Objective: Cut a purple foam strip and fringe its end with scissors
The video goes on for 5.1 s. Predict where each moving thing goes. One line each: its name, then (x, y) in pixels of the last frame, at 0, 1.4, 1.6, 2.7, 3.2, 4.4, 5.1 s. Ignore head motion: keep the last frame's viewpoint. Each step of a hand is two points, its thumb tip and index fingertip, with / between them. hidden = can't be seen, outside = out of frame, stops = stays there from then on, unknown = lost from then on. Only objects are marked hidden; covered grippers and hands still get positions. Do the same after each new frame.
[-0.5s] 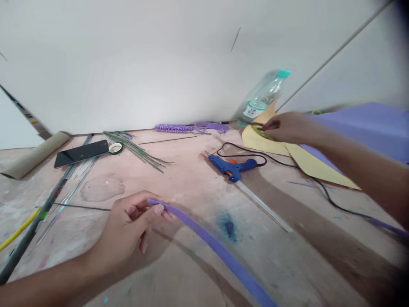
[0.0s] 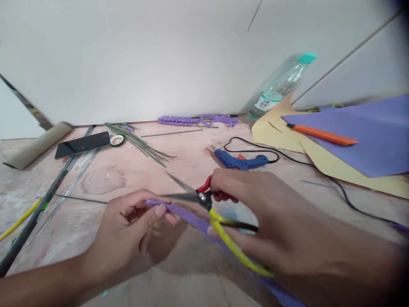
purple foam strip: (203, 225) (213, 234) (213, 234) (217, 240) (208, 236) (192, 218) (187, 229)
red and yellow handled scissors: hidden (192, 224) (191, 226) (192, 230) (190, 229) (203, 205) (201, 211)
left hand: (168, 205)/(171, 213) (176, 219)/(175, 228) (177, 224)/(174, 230) (176, 227)/(181, 233) (172, 227)/(182, 237) (148, 183)/(150, 194) (171, 215)/(178, 233)

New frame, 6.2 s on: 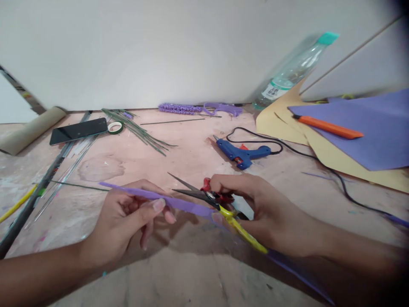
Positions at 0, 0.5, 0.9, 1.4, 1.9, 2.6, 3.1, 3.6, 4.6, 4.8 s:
purple foam strip: (199, 210) (167, 205) (153, 211) (143, 215) (144, 219) (144, 221) hidden hidden (189, 244) (190, 246)
red and yellow handled scissors: (214, 201) (201, 206) (200, 217) (199, 221) (199, 223) (199, 226) (199, 227) (198, 227) (196, 233) (195, 234)
left hand: (169, 199)/(171, 211) (176, 205)/(178, 209) (179, 214)/(171, 229) (177, 220)/(183, 221) (175, 224)/(181, 224) (177, 227)/(182, 233) unknown
right hand: (212, 212)/(227, 211) (213, 215)/(209, 209) (210, 221)/(209, 213) (214, 216)/(214, 216) (212, 218)/(217, 219) (206, 226)/(219, 221) (205, 230)/(219, 221) (208, 227)/(220, 226) (200, 235)/(213, 231) (200, 233)/(212, 232)

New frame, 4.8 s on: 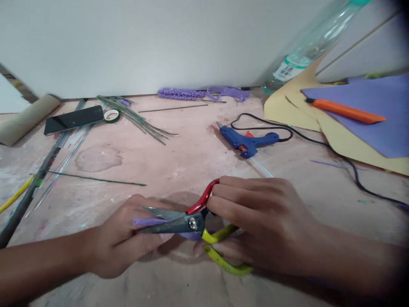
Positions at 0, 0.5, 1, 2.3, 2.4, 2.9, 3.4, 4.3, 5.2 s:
purple foam strip: (189, 236) (190, 236) (189, 237) (186, 187) (189, 181) (218, 194) (184, 184) (176, 187) (137, 199)
red and yellow handled scissors: (195, 223) (195, 224) (194, 226) (221, 178) (223, 175) (271, 180) (252, 162) (265, 169) (226, 206)
left hand: (171, 237)/(174, 263) (173, 236)/(164, 261) (176, 236)/(163, 257) (146, 167)/(154, 190) (141, 159)/(149, 182) (174, 185)/(180, 174) (166, 173)/(184, 210) (171, 178)/(174, 206) (188, 206)/(195, 214)

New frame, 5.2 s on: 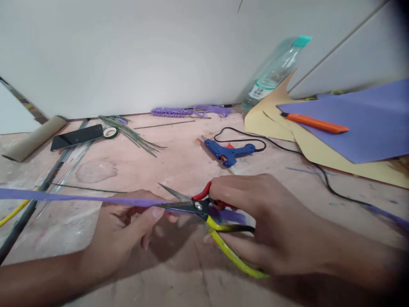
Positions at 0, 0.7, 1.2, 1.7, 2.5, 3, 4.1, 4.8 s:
purple foam strip: (125, 201) (112, 203) (110, 204) (107, 204) (108, 203) (143, 205) (124, 216) (112, 222)
red and yellow handled scissors: (201, 208) (199, 226) (196, 227) (194, 229) (192, 226) (205, 199) (230, 183) (224, 193)
left hand: (166, 207)/(172, 214) (171, 224)/(172, 230) (170, 226)/(177, 233) (167, 231)/(176, 228) (171, 222)/(180, 233) (167, 205)/(161, 219) (153, 206)/(172, 210) (156, 203)/(171, 216)
right hand: (215, 220)/(218, 221) (209, 234)/(216, 234) (208, 234)/(217, 236) (203, 239)/(211, 231) (204, 239)/(211, 228) (200, 213)/(211, 211) (216, 188)/(231, 193) (221, 196)/(222, 199)

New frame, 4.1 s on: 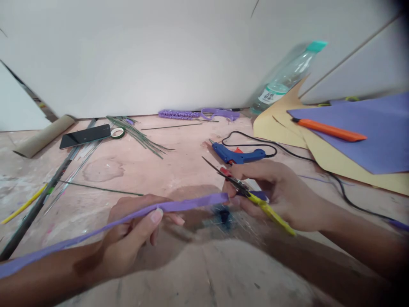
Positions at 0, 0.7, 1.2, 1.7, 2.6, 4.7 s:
purple foam strip: (131, 217) (119, 223) (121, 250) (120, 256) (118, 267) (201, 203)
red and yellow handled scissors: (242, 188) (234, 199) (213, 220) (210, 236) (210, 242) (247, 179)
left hand: (161, 209)/(180, 214) (164, 206)/(179, 220) (181, 224)/(195, 230) unknown
right hand: (226, 194)/(242, 199) (231, 202)/(232, 205) (221, 224)/(220, 217) (225, 229)/(227, 227) (218, 239)/(226, 229) (236, 194)/(241, 181)

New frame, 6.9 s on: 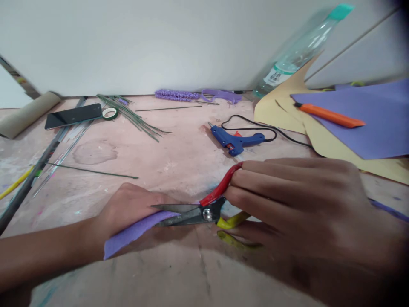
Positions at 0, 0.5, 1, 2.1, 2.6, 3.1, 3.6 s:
purple foam strip: hidden hidden (187, 203) (193, 201) (196, 196) (208, 207) (209, 198)
red and yellow handled scissors: (210, 214) (210, 215) (211, 231) (205, 190) (206, 189) (210, 186) (217, 180)
right hand: (225, 209)/(234, 202) (226, 206)/(239, 208) (224, 214)/(237, 216) (201, 205)/(216, 208) (205, 201)/(227, 201) (205, 203)/(220, 203) (209, 195)/(226, 194)

